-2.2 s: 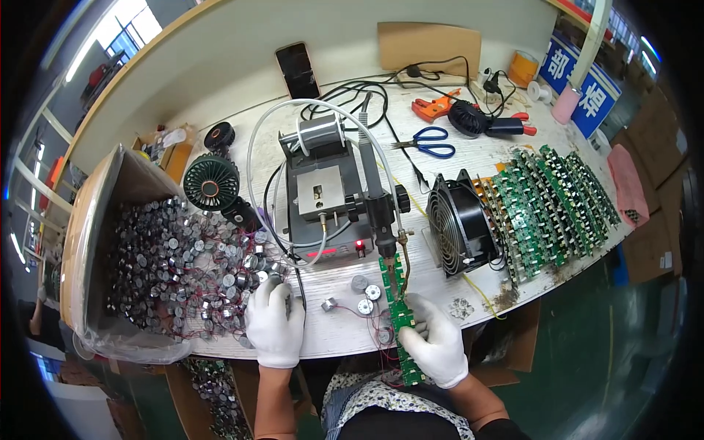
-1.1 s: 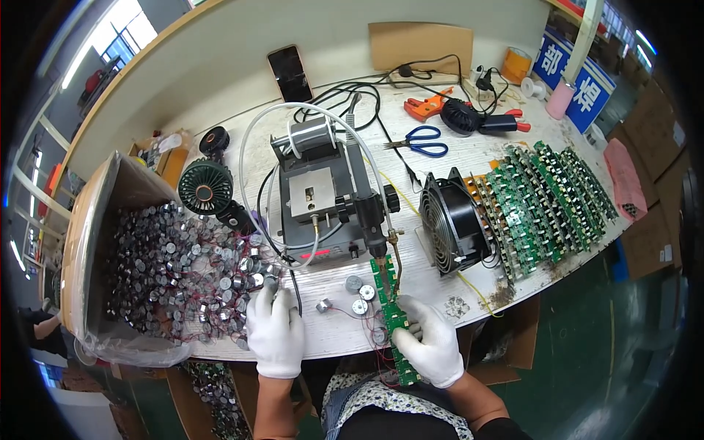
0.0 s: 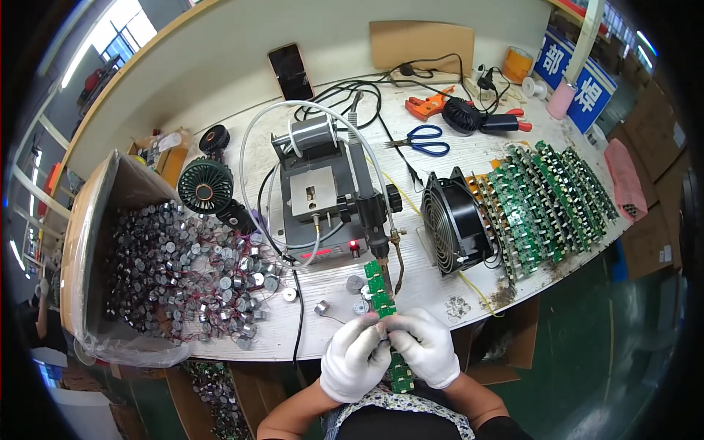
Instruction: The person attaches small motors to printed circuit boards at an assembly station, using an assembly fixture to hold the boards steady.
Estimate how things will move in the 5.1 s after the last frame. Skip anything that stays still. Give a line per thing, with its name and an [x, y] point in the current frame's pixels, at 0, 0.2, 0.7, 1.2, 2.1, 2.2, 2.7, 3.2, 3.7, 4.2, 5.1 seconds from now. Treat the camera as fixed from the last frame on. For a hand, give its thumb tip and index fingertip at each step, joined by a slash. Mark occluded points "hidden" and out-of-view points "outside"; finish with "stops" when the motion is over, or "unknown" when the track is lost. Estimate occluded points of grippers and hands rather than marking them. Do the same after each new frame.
small silver wired motor: [356, 324] [376, 331] [369, 339] [326, 333] [365, 340] [367, 339] [369, 342] [327, 326] [337, 308] [337, 308] [346, 314]
left hand: [379, 339]/[379, 321] [372, 338]/[369, 316] [362, 346]/[362, 322] [334, 341]/[317, 315] [386, 347]/[364, 324] [387, 348]/[366, 326] [389, 351]/[370, 330] [341, 330]/[328, 316] [361, 338]/[364, 322] [375, 340]/[378, 326] [377, 340]/[373, 334]

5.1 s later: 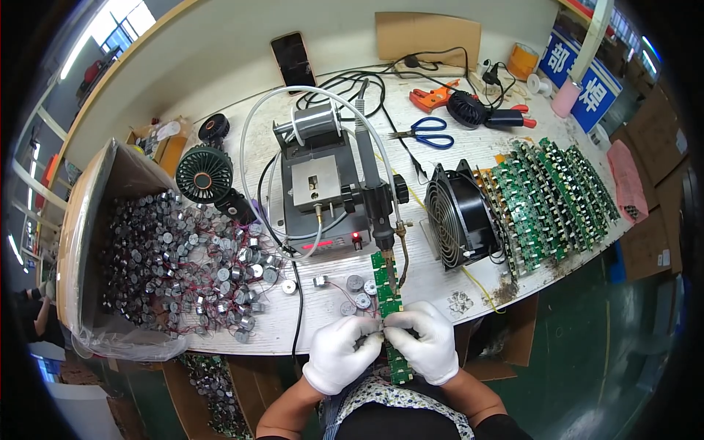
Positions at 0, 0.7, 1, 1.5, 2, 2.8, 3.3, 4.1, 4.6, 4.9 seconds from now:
left hand: [378, 335]/[374, 329] [348, 324]/[344, 318] [358, 331]/[355, 327] [368, 331]/[364, 328] [372, 329]/[366, 326] [371, 325]/[366, 322] [373, 321]/[369, 321] [375, 304]/[371, 302] [383, 302]/[375, 300] [384, 301]/[376, 299]

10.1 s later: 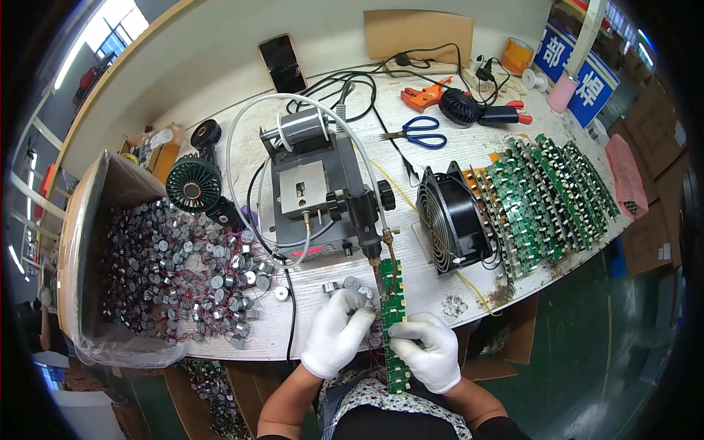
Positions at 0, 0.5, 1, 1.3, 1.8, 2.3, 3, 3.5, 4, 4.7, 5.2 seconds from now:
small silver wired motor: hidden hidden hidden hidden hidden hidden hidden hidden hidden [284, 293] [309, 324]
left hand: [369, 310]/[365, 309] [371, 310]/[366, 309] [375, 310]/[369, 310] [376, 309]/[372, 310] [376, 310]/[371, 310] [377, 309]/[372, 310] [378, 308]/[372, 310] [376, 309]/[369, 309] [370, 304]/[368, 303] [292, 296]/[281, 288] [323, 321]/[302, 296]

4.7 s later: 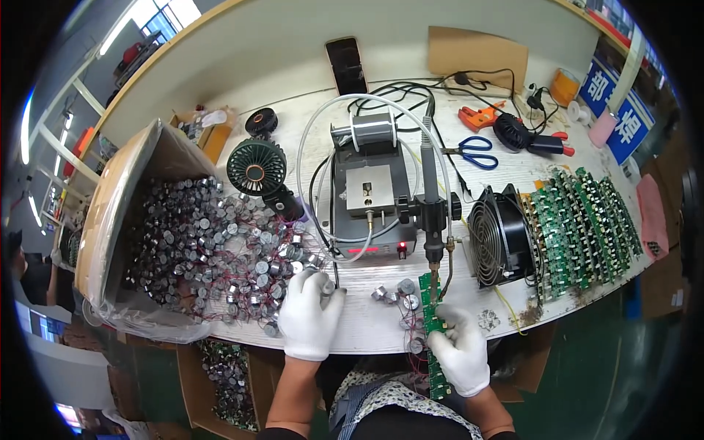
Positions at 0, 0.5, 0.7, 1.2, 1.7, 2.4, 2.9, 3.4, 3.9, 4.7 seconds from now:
small silver wired motor: [328, 287] [348, 321] [398, 342] [411, 346] stops
left hand: [335, 291]/[326, 282] [362, 320]/[347, 292] [403, 348]/[393, 327] [390, 342]/[396, 335] [404, 340]/[411, 332] [406, 324]/[403, 318] [407, 321]/[406, 320] [407, 324]/[404, 318] [412, 319]/[408, 317] [417, 309]/[412, 305]
right hand: [432, 336]/[440, 310] [427, 342]/[425, 330] [422, 345]/[422, 329] [426, 342]/[427, 332] [425, 337]/[426, 329] [432, 340]/[432, 318] [429, 341]/[426, 321] [429, 344]/[428, 325] [424, 348]/[436, 323] [424, 344]/[438, 317]

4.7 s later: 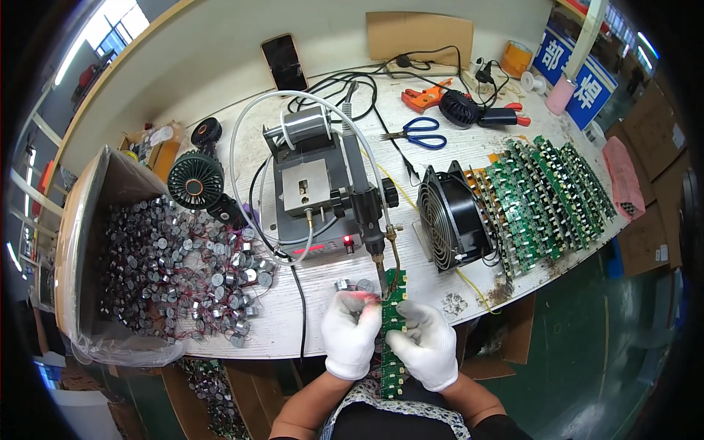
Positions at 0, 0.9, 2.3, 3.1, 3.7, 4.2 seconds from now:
small silver wired motor: hidden hidden hidden hidden [264, 275] [314, 305]
left hand: [376, 302]/[370, 298] [377, 305]/[372, 302] [375, 305]/[368, 303] [371, 307]/[368, 304] [268, 284]/[260, 278] [316, 308]/[306, 285]
right hand: [390, 336]/[401, 308] [393, 332]/[401, 308] [392, 337]/[400, 312] [397, 328]/[399, 303] [397, 331]/[400, 310] [395, 337]/[392, 327]

